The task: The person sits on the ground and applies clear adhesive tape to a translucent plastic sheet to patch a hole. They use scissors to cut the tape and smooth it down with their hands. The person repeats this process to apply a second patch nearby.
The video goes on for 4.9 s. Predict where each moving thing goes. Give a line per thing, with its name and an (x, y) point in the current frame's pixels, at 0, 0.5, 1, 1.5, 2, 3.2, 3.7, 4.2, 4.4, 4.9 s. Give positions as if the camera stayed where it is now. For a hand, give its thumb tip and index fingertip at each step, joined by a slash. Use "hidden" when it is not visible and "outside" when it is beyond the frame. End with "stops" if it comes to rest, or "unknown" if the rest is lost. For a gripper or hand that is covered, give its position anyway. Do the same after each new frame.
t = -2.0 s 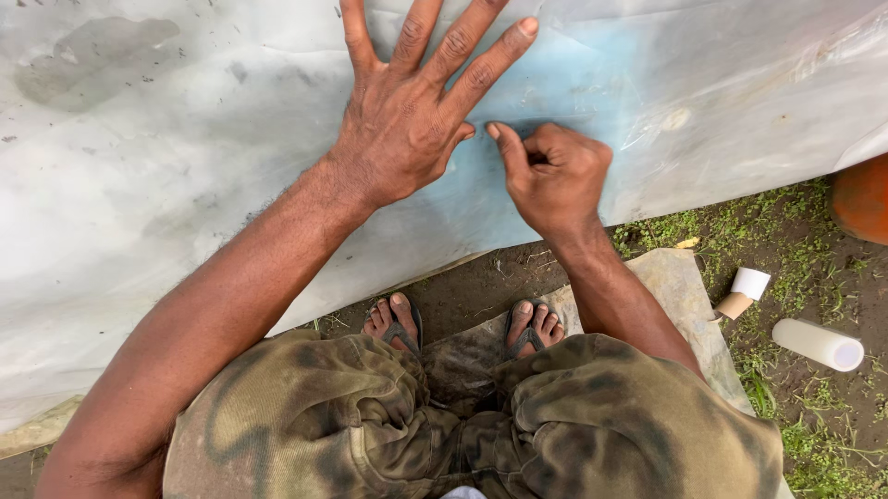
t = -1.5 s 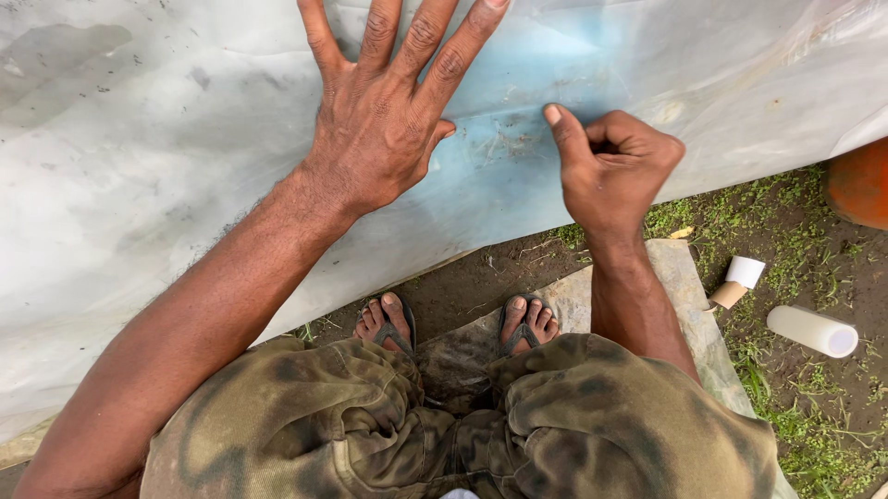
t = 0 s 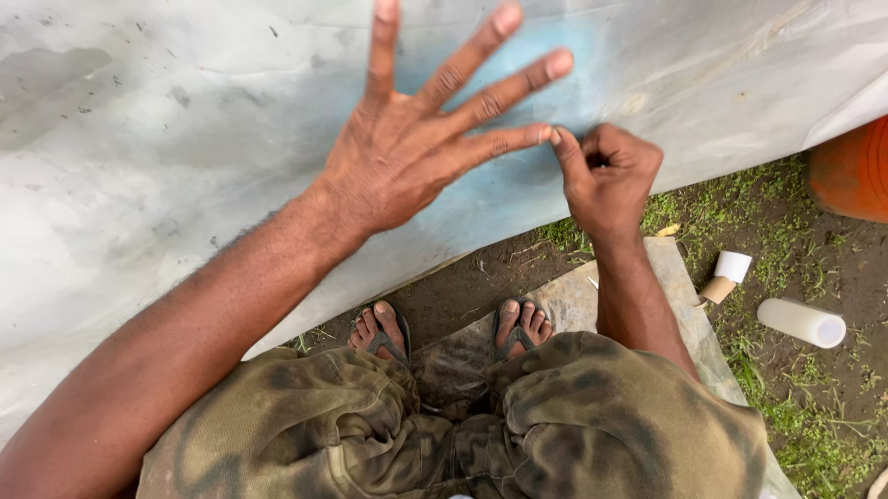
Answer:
left hand: (432, 97)/(521, 125) (476, 138)/(493, 127) (455, 160)/(489, 148) (427, 160)/(451, 149) (421, 147)/(455, 135) (461, 128)/(467, 91) (479, 80)/(469, 36) (541, 74)/(525, 32) (579, 141)/(612, 89) (623, 160)/(684, 111)
right hand: (554, 124)/(576, 164) (546, 148)/(566, 184) (484, 167)/(505, 193) (526, 154)/(545, 188) (508, 117)/(533, 158) (540, 72)/(556, 101) (490, 117)/(509, 126) (522, 166)/(535, 169) (554, 201)/(561, 204) (602, 224)/(609, 216)

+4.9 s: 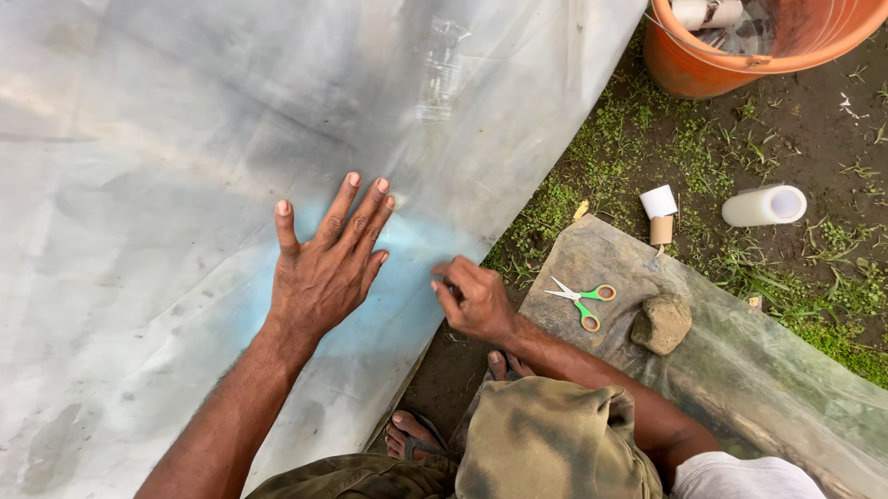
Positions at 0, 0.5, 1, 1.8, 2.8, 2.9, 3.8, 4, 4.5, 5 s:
green-handled scissors: (581, 299) (582, 297) (582, 295) (557, 278) (553, 295) (559, 291) (715, 226) (715, 204) (710, 194) (686, 221)
small white tape roll with brown end: (659, 209) (659, 209) (659, 209) (659, 209) (659, 209) (659, 209) (659, 209) (659, 209) (691, 186) (678, 188)
left hand: (386, 252)/(388, 200) (379, 273)/(397, 258) (455, 271)/(444, 263) (484, 304)/(491, 264) (410, 110)/(393, 33) (411, 119)/(394, 51) (550, 239)/(569, 201) (559, 248)/(572, 209) (588, 251)/(601, 209) (604, 247)/(605, 211)
right hand: (438, 283)/(438, 274) (553, 280)/(567, 265) (593, 299)/(597, 282) (560, 272)/(566, 274) (531, 285)/(538, 289) (538, 283)/(546, 289) (694, 222)/(721, 212) (686, 207)/(749, 186) (675, 191)/(729, 190) (669, 193)/(719, 195)

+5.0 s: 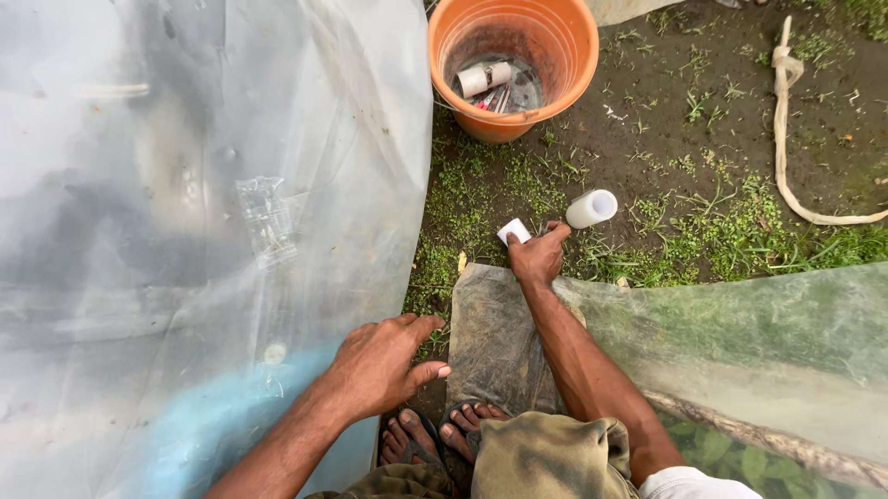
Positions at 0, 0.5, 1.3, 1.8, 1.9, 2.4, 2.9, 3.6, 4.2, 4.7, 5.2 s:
green-handled scissors: (531, 268) (509, 332) (561, 342) (642, 279) (642, 282) (608, 275) (526, 245) hidden hidden (636, 325) (547, 254)
small white tape roll with brown end: (515, 233) (455, 297) (363, 167) (445, 137) (458, 121) (448, 56) (611, 34) (864, 2) outside (578, 130) outside
wide clear tape roll: (591, 209) (591, 209) (591, 209) (614, 230) (619, 240) (552, 158) (474, 100) (794, 188) outside (794, 190) (266, 219)
orange bucket: (511, 62) (511, 62) (511, 62) (511, 62) (511, 62) (511, 62) (511, 62) (511, 62) (511, 62) (511, 62) (455, 277)
left hand: (446, 373)/(438, 325) (435, 322)/(423, 296) (374, 206)/(377, 193) (448, 188)/(437, 157) (459, 174)/(450, 144) (444, 92)/(437, 82) unknown
right hand: (511, 237)/(551, 225) (479, 305)/(496, 273) (554, 307)/(553, 295) (640, 232)/(648, 242) (642, 246)/(650, 253) (604, 213)/(592, 196) (505, 182)/(492, 170) (608, 356)/(606, 361) (652, 318)/(653, 321) (600, 266)/(599, 256) (483, 226)/(482, 220)

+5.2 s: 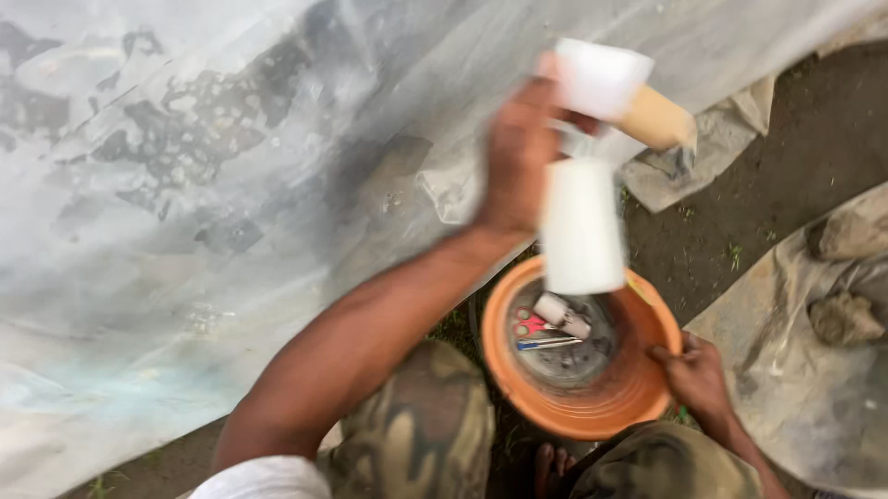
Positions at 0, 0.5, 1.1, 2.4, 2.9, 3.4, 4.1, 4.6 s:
green-handled scissors: (681, 412) (720, 278) hidden hidden hidden hidden (605, 342) (598, 329)
small white tape roll with brown end: (610, 86) (130, 366) (367, 347) (511, 253) (542, 260) (560, 272) (560, 275) (515, 306)
wide clear tape roll: (581, 226) (240, 406) (437, 392) (640, 302) (662, 270) (679, 271) (687, 265) (687, 265)
orange bucket: (583, 349) (646, 184) (700, 139) stops
blue plastic board: (438, 398) (438, 398) (438, 398) (438, 398) (438, 398) (438, 398) (438, 398) (74, 483)
left hand: (545, 89)/(591, 103) (50, 430)/(139, 358) (326, 355)/(373, 348) (505, 268)/(507, 260) (536, 294)/(530, 262) (547, 301)/(549, 271) (548, 318)/(551, 281) (239, 435)/(240, 437)
right hand: (651, 344)/(651, 337) (689, 227)/(694, 222) (625, 337)/(635, 330) (631, 326)/(654, 292) (650, 293)/(674, 252) (662, 293)/(699, 244) (572, 295)/(578, 287) (527, 314)/(532, 306)

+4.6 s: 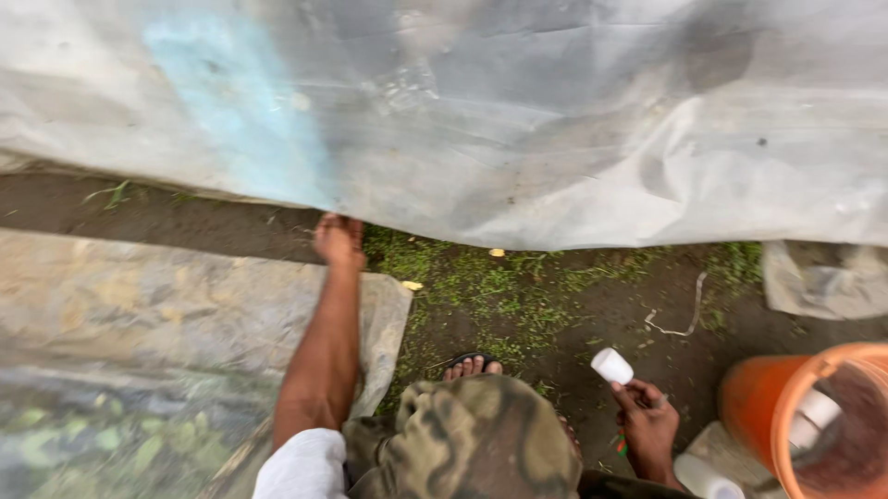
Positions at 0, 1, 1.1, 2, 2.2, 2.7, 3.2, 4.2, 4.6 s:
green-handled scissors: (670, 459) (668, 431) (668, 429) (663, 420) (666, 418) (662, 416) (650, 418) (651, 355) (646, 390)
small white tape roll with brown end: (612, 367) (663, 362) (662, 358) (660, 351) (663, 351) (660, 352) (658, 358) (648, 290) (650, 322)
blue plastic board: (247, 111) (401, 162) (445, 160) (551, 125) (545, 121) (586, 137) (642, 182) (547, 48) (613, 83)
left hand: (334, 209)/(334, 210) (408, 265)/(421, 245) (443, 265)/(452, 247) (581, 220)/(577, 208) (558, 220)/(553, 210) (565, 234)/(567, 226) (591, 263)/(591, 260) (565, 174)/(570, 164) (590, 187)/(591, 182)
right hand: (616, 384)/(623, 382) (662, 379)/(663, 378) (662, 376)/(664, 375) (661, 369)/(662, 369) (663, 368)/(665, 368) (659, 369)/(659, 370) (657, 375)/(657, 377) (650, 311)/(651, 310) (645, 342)/(645, 343)

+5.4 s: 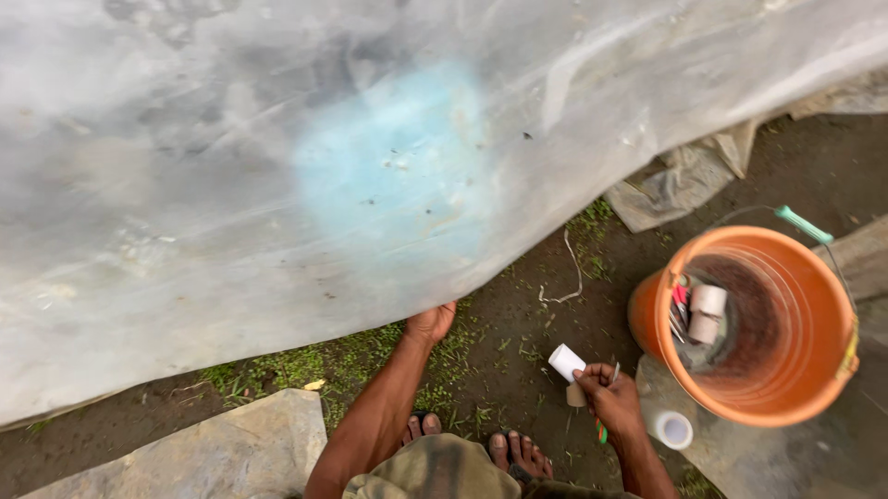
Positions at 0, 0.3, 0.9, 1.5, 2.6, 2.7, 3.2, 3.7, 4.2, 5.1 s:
green-handled scissors: (602, 423) (575, 377) (513, 272) (497, 274) (508, 284) (513, 293) (530, 194) (536, 167) (535, 161) (548, 177)
small white tape roll with brown end: (566, 365) (597, 333) (631, 361) stops
blue plastic board: (400, 169) (395, 157) (452, 147) (439, 170) (496, 122) stops
left hand: (439, 274)/(435, 261) (435, 264)/(433, 253) (461, 257)/(460, 249) (451, 282)/(443, 253) (430, 219)/(454, 136) (434, 220)/(447, 135) (443, 221)/(428, 135) (441, 217)/(423, 139) (443, 218)/(416, 138) (445, 228)/(417, 143)
right hand: (575, 369)/(578, 372) (560, 345)/(579, 329) (508, 231)/(510, 235) (491, 225)/(497, 230) (497, 240)/(500, 246) (508, 246)/(513, 254) (488, 194)/(465, 154) (478, 166)/(461, 120) (473, 160)/(445, 116) (501, 168)/(478, 122)

